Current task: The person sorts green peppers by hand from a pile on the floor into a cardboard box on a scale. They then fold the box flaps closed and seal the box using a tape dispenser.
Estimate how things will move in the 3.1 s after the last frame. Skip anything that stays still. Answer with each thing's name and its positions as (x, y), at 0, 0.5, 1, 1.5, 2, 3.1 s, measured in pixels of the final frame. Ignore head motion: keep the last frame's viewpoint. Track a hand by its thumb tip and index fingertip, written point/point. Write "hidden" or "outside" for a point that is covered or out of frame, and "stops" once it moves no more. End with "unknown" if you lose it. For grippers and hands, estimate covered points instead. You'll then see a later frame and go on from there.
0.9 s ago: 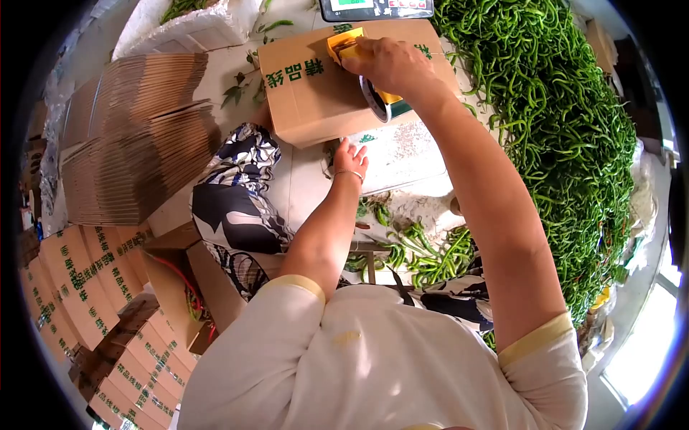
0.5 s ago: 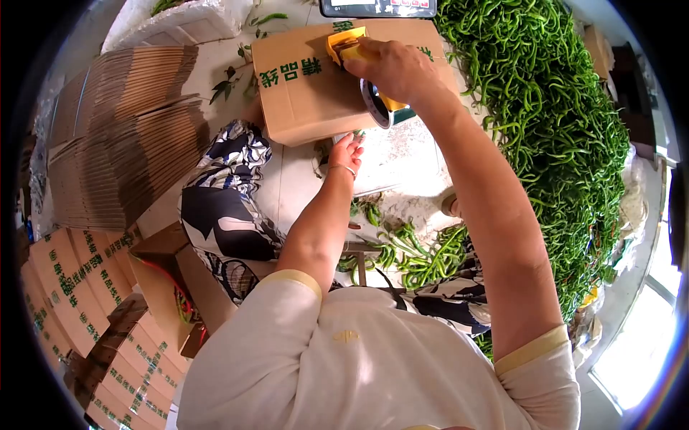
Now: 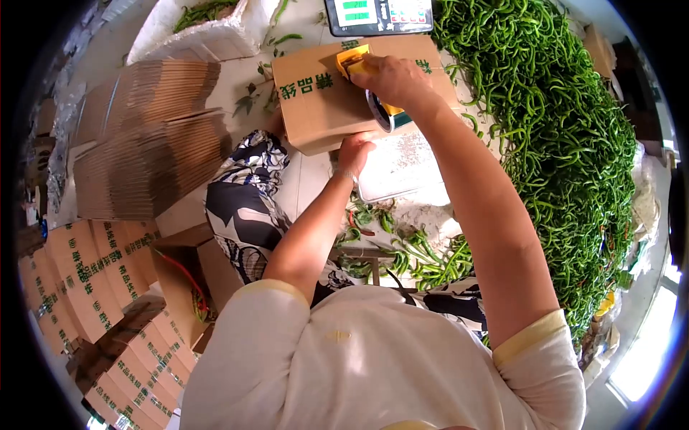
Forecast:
cardboard box with green lettering: (363, 91) (360, 94) (385, 108) (404, 113) (402, 109) (398, 87)
yellow tape dispenser: (370, 86) (371, 95) (405, 122) (421, 126) (433, 182) (394, 157)
left hand: (374, 143)/(378, 137) (334, 140)/(331, 85) (370, 155)/(362, 97) (386, 155)/(379, 95) (378, 136)/(377, 78) (367, 106)/(362, 50)
right hand: (356, 76)/(367, 60) (354, 89)/(367, 67) (390, 116)/(406, 97) (407, 123)/(421, 99) (419, 206)/(442, 173) (387, 163)/(396, 146)

